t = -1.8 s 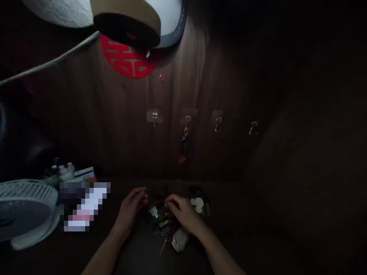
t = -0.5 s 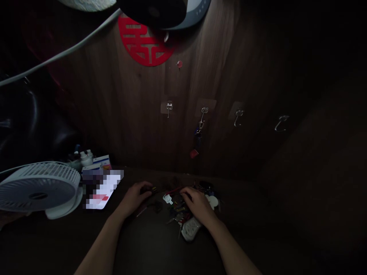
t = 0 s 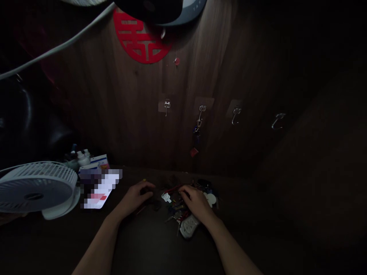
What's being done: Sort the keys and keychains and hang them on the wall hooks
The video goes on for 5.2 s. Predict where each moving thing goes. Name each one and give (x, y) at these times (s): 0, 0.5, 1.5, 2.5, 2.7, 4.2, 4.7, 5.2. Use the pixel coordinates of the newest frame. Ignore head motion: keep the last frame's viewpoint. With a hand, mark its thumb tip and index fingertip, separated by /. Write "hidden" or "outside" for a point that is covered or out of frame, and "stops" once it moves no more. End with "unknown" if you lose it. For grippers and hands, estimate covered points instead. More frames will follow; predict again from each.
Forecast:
key ring with dark red tag: (143, 209) (151, 208) (166, 206) (167, 202) (166, 202) (169, 209) (172, 203) (177, 204)
left hand: (152, 193)/(156, 188) (158, 202)/(160, 202) (166, 188)/(165, 196) (166, 188)/(166, 193) (165, 188)/(165, 194) (174, 212)/(178, 190) (174, 208)/(176, 186) (175, 203)/(179, 196)
right hand: (182, 192)/(177, 194) (182, 192)/(177, 194) (172, 192)/(171, 191) (174, 189)/(173, 189) (174, 189)/(172, 190) (176, 191)/(170, 189) (180, 186)/(178, 186) (185, 180)/(186, 182)

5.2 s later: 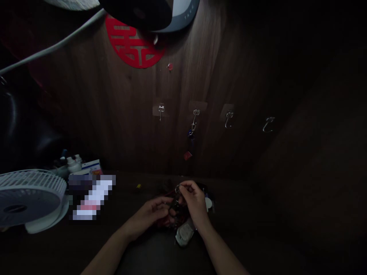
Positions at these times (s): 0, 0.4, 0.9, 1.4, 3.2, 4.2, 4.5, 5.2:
key ring with dark red tag: (172, 210) (169, 210) (168, 210) (166, 204) (192, 140) stops
left hand: (170, 209)/(174, 201) (171, 205)/(168, 206) (165, 199)/(162, 205) (163, 196)/(165, 197) (173, 214)/(178, 212) (170, 200)/(170, 200) (157, 190)/(156, 188) (158, 201)/(162, 198)
right hand: (180, 185)/(181, 187) (176, 188)/(177, 190) (176, 185)/(174, 187) (174, 176)/(174, 173) (197, 124)/(197, 125) (190, 185)/(187, 188) (190, 191)/(186, 193) (193, 194)/(187, 195)

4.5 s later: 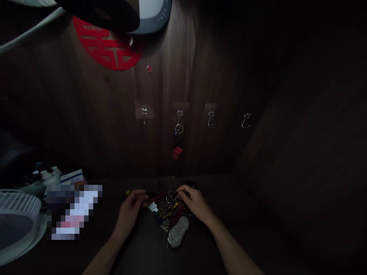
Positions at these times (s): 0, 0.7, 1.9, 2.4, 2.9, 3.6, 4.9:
keys on red strap: hidden (158, 209) (153, 211) (155, 211) (164, 208) (173, 203) (210, 132)
left hand: (145, 195)/(145, 193) (147, 207)/(152, 202) (152, 200)/(150, 196) (155, 202)/(154, 197) (155, 201)/(162, 214) (162, 219)/(167, 210) (164, 211)/(166, 207)
right hand: (179, 192)/(175, 194) (182, 195)/(177, 196) (166, 203)/(158, 198) (168, 205)/(157, 200) (171, 193)/(172, 197) (183, 186)/(182, 190) (211, 126)/(210, 121)

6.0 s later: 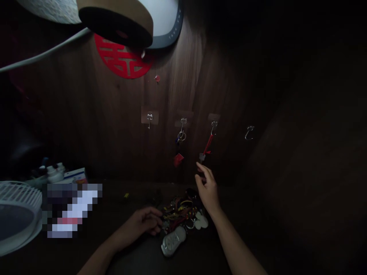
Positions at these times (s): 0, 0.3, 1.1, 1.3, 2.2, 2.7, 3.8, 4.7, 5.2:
key with yellow tag: (126, 196) (126, 196) (131, 198) (140, 197) (158, 207) (158, 205) (155, 208) (136, 165) (145, 126)
left hand: (161, 222)/(162, 218) (146, 203)/(149, 200) (130, 204)/(133, 196) (140, 201)/(140, 195) (151, 201)/(154, 205) (156, 210)/(156, 207) (152, 202)/(151, 209) (135, 161)/(135, 162) (149, 128)/(145, 123)
right hand: (198, 175)/(196, 164) (183, 195)/(177, 186) (175, 208)/(169, 209) (174, 207)/(168, 208) (162, 207)/(158, 206) (162, 205)/(159, 207) (161, 205)/(157, 208) (169, 205)/(164, 207) (168, 207)/(162, 210)

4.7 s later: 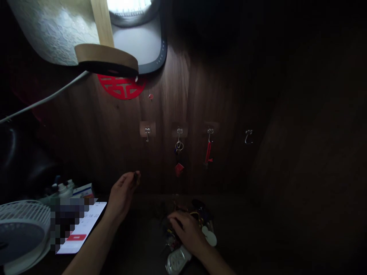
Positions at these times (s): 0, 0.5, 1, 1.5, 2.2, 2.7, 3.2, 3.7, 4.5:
key with yellow tag: (136, 178) (143, 140) (146, 146) (146, 150) stops
small dark key: hidden hidden hidden hidden hidden hidden (146, 210) (159, 218) (166, 216)
left hand: (134, 174)/(134, 176) (145, 143)/(141, 138) (150, 146)/(147, 142) (150, 166)/(145, 161) (145, 208)/(147, 200) (148, 210)/(150, 212) (147, 201)/(148, 206) (159, 207)/(158, 215) (166, 224)/(171, 215)
right hand: (171, 218)/(166, 221) (171, 221)/(165, 225) (170, 221)/(164, 224) (170, 221)/(164, 224) (168, 221)/(163, 225) (167, 221)/(163, 224) (168, 220)/(163, 222) (162, 227)/(160, 214) (171, 213)/(167, 210)

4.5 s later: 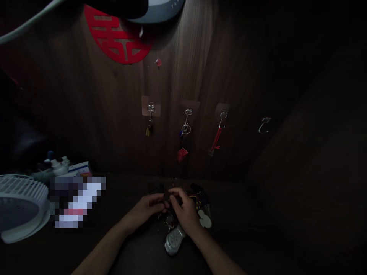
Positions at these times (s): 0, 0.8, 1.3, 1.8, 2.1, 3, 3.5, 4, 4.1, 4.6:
small dark key: (166, 199) (163, 195) (158, 189) (147, 180) (142, 162) (149, 128) stops
left hand: (167, 206)/(172, 198) (164, 197)/(162, 196) (154, 187)/(157, 191) (147, 177)/(151, 171) (144, 156)/(142, 155) (150, 127)/(149, 123) (147, 147)/(145, 141) (145, 188)/(149, 183) (145, 191)/(151, 187) (149, 193)/(153, 195)
right hand: (172, 197)/(168, 193) (170, 197)/(165, 197) (172, 198)/(166, 197) (170, 199)/(164, 200) (170, 201)/(164, 201) stops

